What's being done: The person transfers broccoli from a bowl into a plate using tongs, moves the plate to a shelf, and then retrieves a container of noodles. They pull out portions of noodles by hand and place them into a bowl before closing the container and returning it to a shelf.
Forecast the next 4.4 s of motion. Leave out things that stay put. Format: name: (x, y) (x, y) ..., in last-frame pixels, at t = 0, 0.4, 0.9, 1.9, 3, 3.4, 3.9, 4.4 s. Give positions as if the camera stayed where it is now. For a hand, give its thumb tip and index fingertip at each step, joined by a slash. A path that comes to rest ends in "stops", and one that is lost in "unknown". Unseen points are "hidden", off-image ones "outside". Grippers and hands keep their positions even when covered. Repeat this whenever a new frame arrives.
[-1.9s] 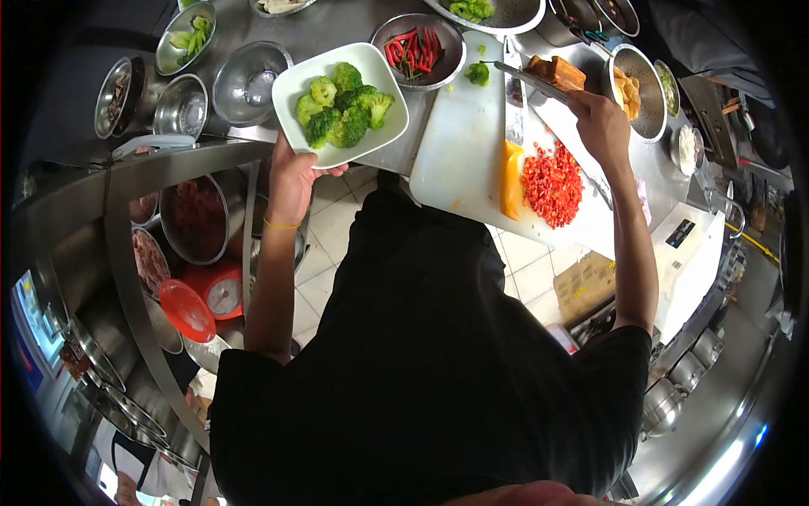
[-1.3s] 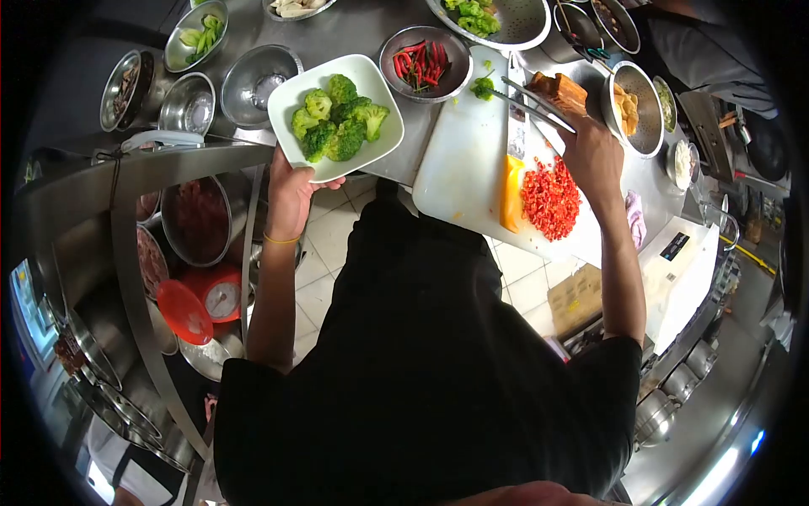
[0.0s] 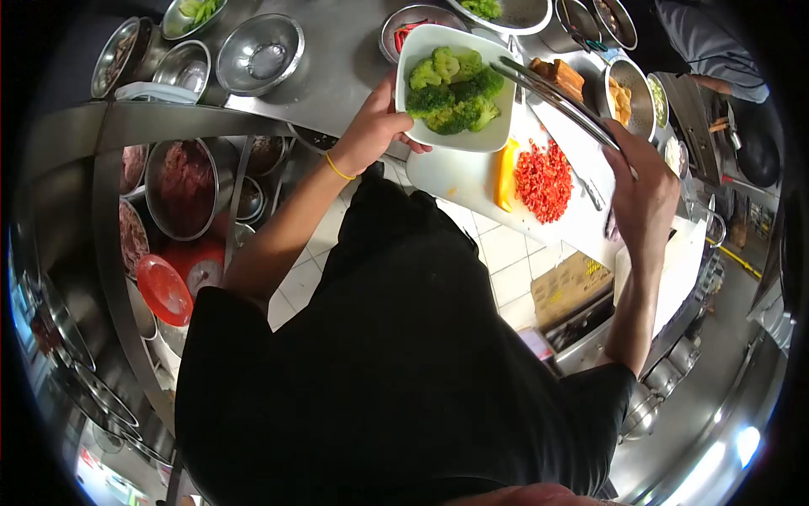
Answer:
white square bowl of broccoli: (455, 89) (386, 105) (376, 57) (416, 55) (396, 50) (404, 39) (447, 20) (421, 38)
metal tongs: (562, 101) (553, 30) (544, 2) (491, 47) outside outside (521, 37) (497, 37)
left hand: (411, 119)/(421, 66) (354, 143)/(358, 99) (347, 94)/(350, 61) (386, 85)/(387, 46) (368, 85)/(364, 47) (377, 71)/(379, 39) (408, 48)/(423, 20) (383, 66)/(388, 29)
right hand: (609, 144)/(609, 118) (589, 53)/(591, 42) (571, 19)/(571, 22) (555, 64)/(548, 51) outside outside (563, 84)/(563, 59) (562, 65)/(556, 43)

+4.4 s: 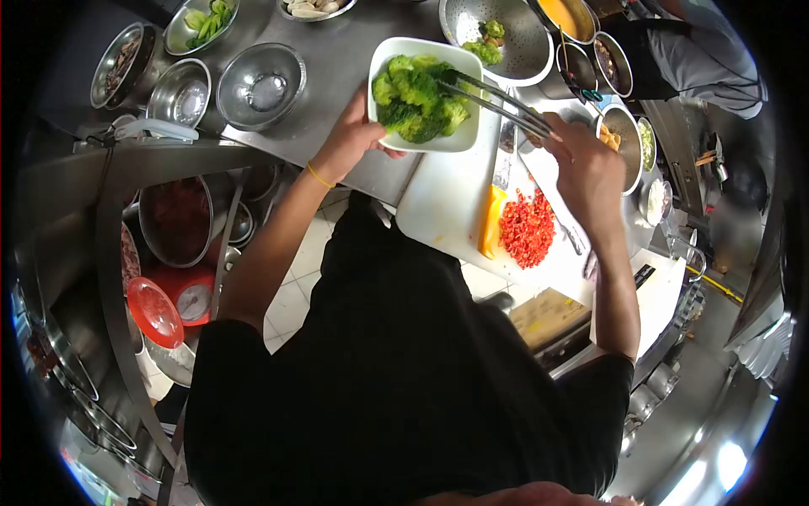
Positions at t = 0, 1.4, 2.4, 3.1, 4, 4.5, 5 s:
white square bowl of broccoli: (425, 95) (397, 99) (387, 120) (436, 103) (384, 114) (390, 113) (430, 117)
metal tongs: (499, 104) (492, 96) (521, 60) (524, 120) (518, 66) (544, 58) (493, 116)
left hand: (385, 123)/(393, 81) (364, 137)/(363, 95) (358, 158)/(357, 112) (397, 133)/(410, 96) (355, 152)/(354, 111) (360, 152)/(359, 111) (393, 150)/(401, 105)
right hand: (559, 137)/(556, 115) (541, 116)/(523, 126) (552, 67)/(553, 68) (558, 156)/(559, 132) (539, 83)/(542, 78) (578, 87)/(576, 70) (529, 149)/(528, 131)

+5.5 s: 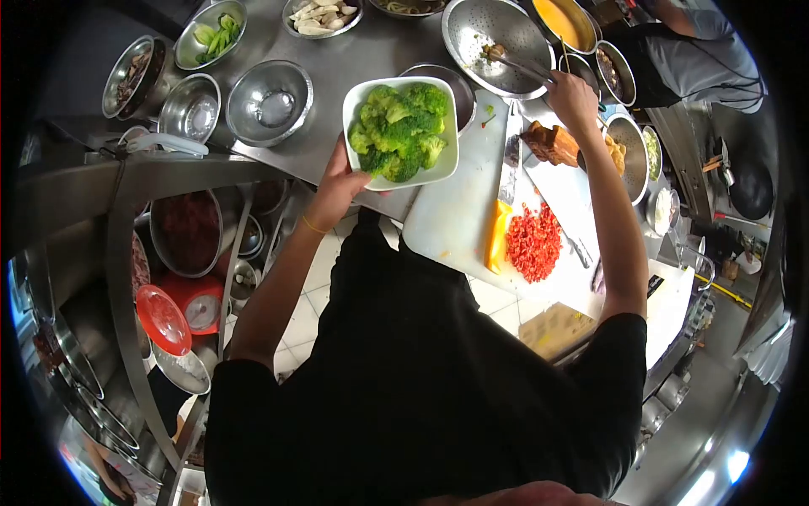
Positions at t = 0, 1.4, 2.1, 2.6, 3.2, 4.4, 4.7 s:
white square bowl of broccoli: (401, 132) (419, 107) (380, 99) (360, 104) (349, 210) (287, 487) (284, 482)
metal tongs: (526, 70) (537, 63) (505, 60) (498, 108) (609, 103) hidden hidden
left hand: (370, 170)/(364, 119) (387, 140)/(389, 104) (360, 138)/(362, 106) (385, 120)/(390, 89) (332, 238)/(320, 197) (297, 489)/(289, 488) (282, 475)/(280, 473)
right hand: (552, 79)/(557, 77) (565, 81)/(569, 72) (534, 73)/(536, 72) (547, 143)/(546, 119) (632, 110)/(635, 108) (340, 415)/(329, 409) (365, 428)/(354, 420)

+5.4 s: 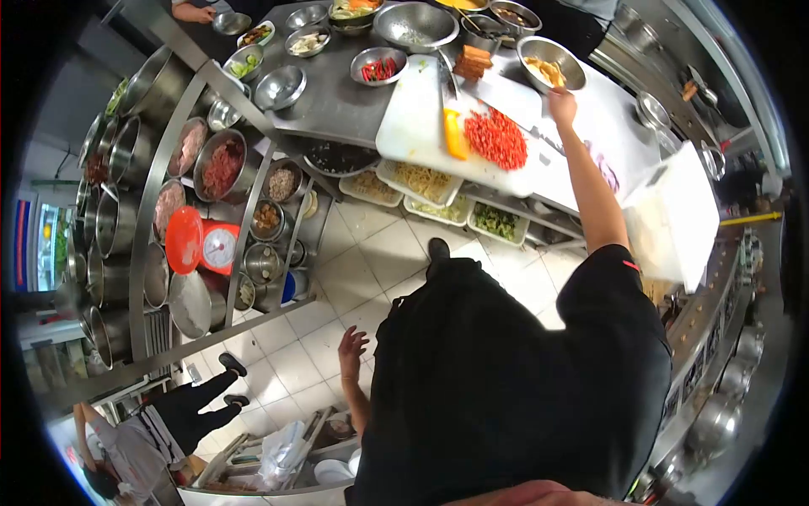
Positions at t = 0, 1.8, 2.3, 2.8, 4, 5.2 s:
steel colander for fried tofu: (551, 66) (567, 65) (607, 88) (601, 93) (427, 62) (413, 26)
deep steel bowl: (225, 111) (225, 111) (229, 104) hidden (423, 118) (444, 143)
fried tofu pieces: (546, 71) (560, 70) (596, 94) (588, 98) (419, 119) (447, 144)
left hand: (353, 336)/(352, 325) (389, 59)/(393, 51) (253, 80)/(244, 86) (225, 68)/(220, 73) (398, 105)/(388, 95) (273, 31)/(277, 32)
right hand: (548, 90)/(549, 88) (597, 80)/(595, 81) (622, 104)/(620, 103) (620, 121)/(617, 113) (484, 46)/(492, 53) (618, 189)/(623, 195)

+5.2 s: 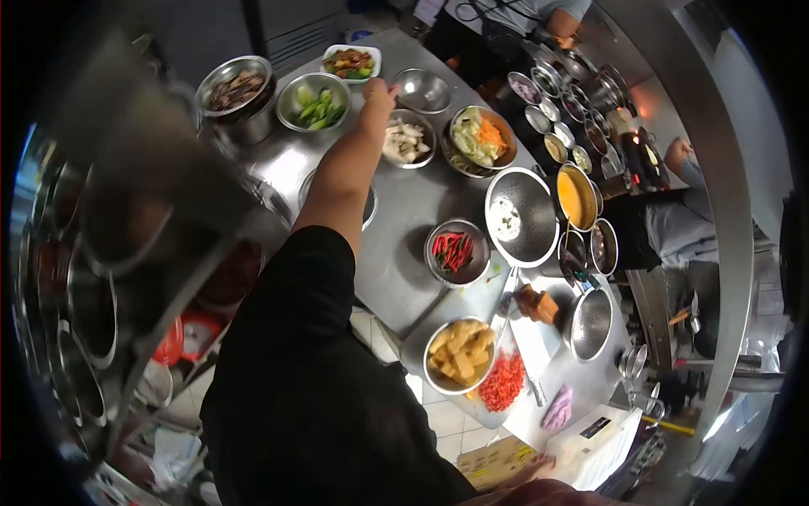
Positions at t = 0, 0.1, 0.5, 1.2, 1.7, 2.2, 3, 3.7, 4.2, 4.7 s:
deep steel bowl: (459, 354) (459, 354) (459, 354) (458, 340) (465, 325) (427, 363) (496, 285) (357, 55) (359, 62) hidden
fried tofu pieces: (460, 352) (460, 352) (460, 352) (457, 336) (464, 319) (430, 358) (496, 285) (357, 51) (360, 58) hidden
white square dish of braised meat: (350, 63) (350, 63) (363, 52) (391, 395) outside outside outside stops
shallow empty steel bowl: (421, 90) (421, 90) (421, 90) (421, 90) (421, 90) (421, 90) (421, 90) (421, 90) (422, 87) (337, 190)
left hand: (377, 75)/(380, 76) (367, 72)/(368, 75) (360, 61)/(366, 62) (356, 398)/(362, 388) outside outside/(170, 505) (164, 490)/(163, 481) (278, 485)/(277, 482) (265, 452)/(268, 443) (253, 399)/(252, 393)
right hand: (558, 446)/(559, 446) (546, 464)/(546, 466) (512, 496)/(517, 497) (454, 394)/(444, 379) (441, 365)/(439, 353) (408, 393)/(406, 382) (495, 323)/(500, 297) (365, 64)/(368, 60) (407, 89)/(413, 86) (366, 220)/(359, 202)

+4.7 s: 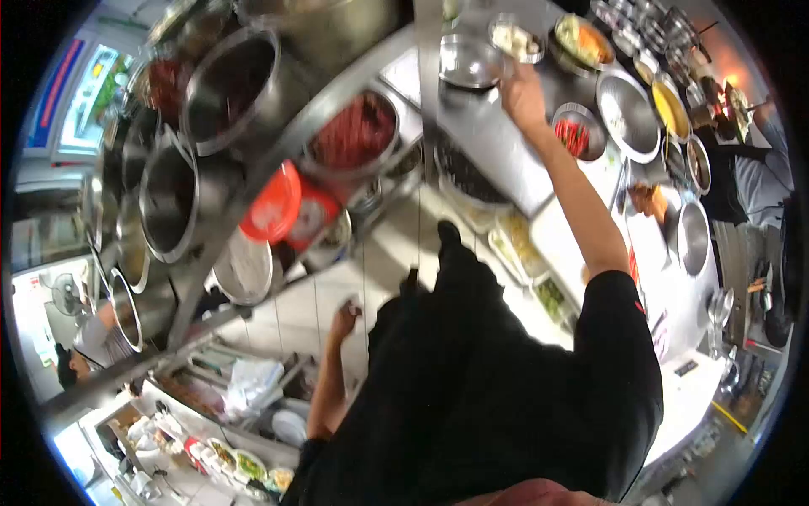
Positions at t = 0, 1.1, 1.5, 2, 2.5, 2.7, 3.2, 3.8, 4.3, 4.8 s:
round white lid: hidden (392, 167) (392, 167) (392, 167) (389, 168) (388, 168) (413, 208) (413, 208) (423, 211) (425, 209)
beige clay pot lid: hidden hidden hidden hidden hidden hidden hidden hidden (370, 139) (348, 115)
left hand: (356, 304)/(355, 298) (382, 173)/(377, 168) (374, 156)/(367, 155) (369, 148)/(366, 144) (370, 151)/(370, 150) (372, 163)/(371, 161) (372, 168)/(374, 173) (377, 161)/(368, 156) (369, 156)/(366, 150) (344, 135)/(334, 130)
right hand: (502, 83)/(497, 64) (424, 232)/(418, 223) (429, 238)/(425, 231) (419, 210)/(416, 206) (403, 171)/(406, 169) (404, 169)/(402, 170) (423, 213)/(424, 217) (424, 213)/(425, 217) (433, 214)/(435, 219) (436, 213)/(438, 219)

